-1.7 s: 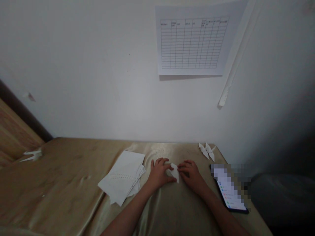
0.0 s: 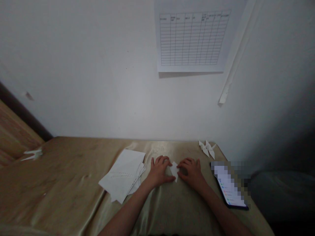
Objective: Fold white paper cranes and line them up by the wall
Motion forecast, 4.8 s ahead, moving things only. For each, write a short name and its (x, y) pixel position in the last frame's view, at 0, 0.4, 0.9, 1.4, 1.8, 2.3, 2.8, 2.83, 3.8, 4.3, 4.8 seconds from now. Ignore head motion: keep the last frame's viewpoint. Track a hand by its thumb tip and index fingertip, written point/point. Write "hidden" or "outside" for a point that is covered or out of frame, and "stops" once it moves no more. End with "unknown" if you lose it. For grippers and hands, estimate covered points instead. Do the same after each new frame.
left hand: (173, 180)/(172, 166) (175, 185)/(172, 166) (171, 172)/(171, 167) (172, 170)/(174, 162) (172, 170)/(174, 162) (173, 171)/(176, 163) (174, 171)/(175, 163) (174, 171)/(175, 163) (175, 174)/(175, 168) stops
right hand: (180, 172)/(177, 168) (178, 179)/(177, 168) (178, 181)/(177, 168) (180, 170)/(177, 164) (179, 169)/(178, 164) (179, 167)/(179, 166) (178, 165)/(179, 165) (179, 165)/(179, 164) (180, 169)/(178, 171) (179, 170)/(174, 168) (178, 171)/(176, 170)

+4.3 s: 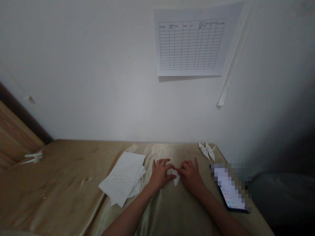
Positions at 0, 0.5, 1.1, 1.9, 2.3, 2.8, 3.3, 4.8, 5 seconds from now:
left hand: (175, 178)/(175, 169) (175, 178)/(174, 172) (175, 178)/(173, 171) (174, 178)/(173, 168) (174, 178)/(176, 170) (175, 178)/(172, 170) (174, 178)/(171, 171) (173, 170)/(172, 170) (171, 174)/(174, 168)
right hand: (179, 172)/(175, 171) (179, 174)/(176, 173) (179, 173)/(180, 174) (180, 172)/(180, 169) (178, 173)/(176, 171) (180, 171)/(181, 172) (181, 168)/(182, 169) (180, 174)/(178, 168) (180, 175)/(178, 168)

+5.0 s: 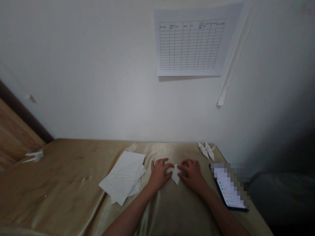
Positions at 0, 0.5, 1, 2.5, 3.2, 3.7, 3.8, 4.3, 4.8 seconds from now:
left hand: (171, 173)/(174, 167) (171, 173)/(175, 166) (171, 175)/(175, 167) (174, 177)/(175, 176) (174, 170)/(174, 170) (174, 176)/(174, 165) (174, 176)/(174, 166) stops
right hand: (180, 174)/(178, 168) (180, 173)/(179, 169) (183, 175)/(180, 174) (181, 180)/(181, 176) (182, 174)/(179, 170) (185, 174)/(179, 168) (185, 174)/(178, 166) (181, 170)/(177, 165) (179, 169)/(175, 163)

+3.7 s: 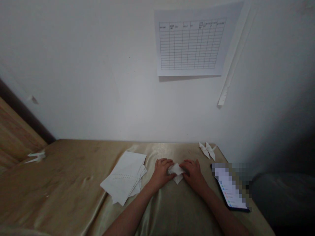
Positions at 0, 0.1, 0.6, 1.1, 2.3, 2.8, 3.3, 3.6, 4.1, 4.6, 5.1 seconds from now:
left hand: (175, 176)/(175, 165) (175, 176)/(175, 166) (173, 170)/(175, 168) (175, 170)/(174, 168) (174, 171)/(174, 167) (172, 171)/(173, 166) (172, 171)/(173, 165) (173, 171)/(174, 167) (181, 186)/(175, 166) stops
right hand: (186, 174)/(179, 168) (186, 174)/(179, 166) (182, 170)/(178, 165) (180, 169)/(176, 163) (180, 169)/(176, 161) (183, 172)/(177, 161) (184, 174)/(179, 165) (183, 175)/(178, 165) (183, 173)/(179, 164) (182, 171)/(181, 168) (182, 169)/(182, 170)

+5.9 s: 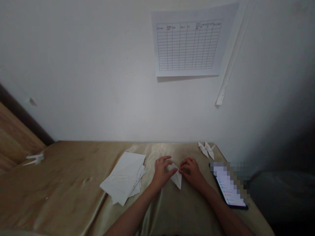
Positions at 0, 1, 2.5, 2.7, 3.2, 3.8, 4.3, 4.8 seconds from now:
left hand: (176, 170)/(174, 165) (175, 169)/(174, 169) (176, 169)/(175, 169) (175, 168)/(175, 168) (173, 165)/(174, 167) (172, 164)/(173, 163) (175, 168)/(174, 167) (173, 163)/(173, 163)

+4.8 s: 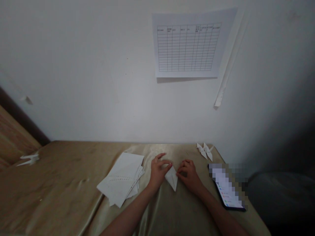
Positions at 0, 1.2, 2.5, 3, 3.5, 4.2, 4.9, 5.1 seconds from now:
white folded origami paper: (172, 177) (177, 172) (174, 176) (174, 175) (174, 172) stops
left hand: (171, 165)/(171, 164) (170, 173)/(171, 170) (170, 173)/(169, 172) (169, 173)/(168, 172) (169, 172)/(168, 171) (170, 176)/(172, 171) (172, 191)/(171, 172) (170, 181)/(169, 177)
right hand: (177, 174)/(177, 175) (182, 169)/(180, 169) (178, 172)/(179, 173) (178, 172)/(178, 172) (178, 171)/(178, 170) (178, 174)/(177, 172) (175, 186)/(177, 173) (175, 180)/(177, 173)

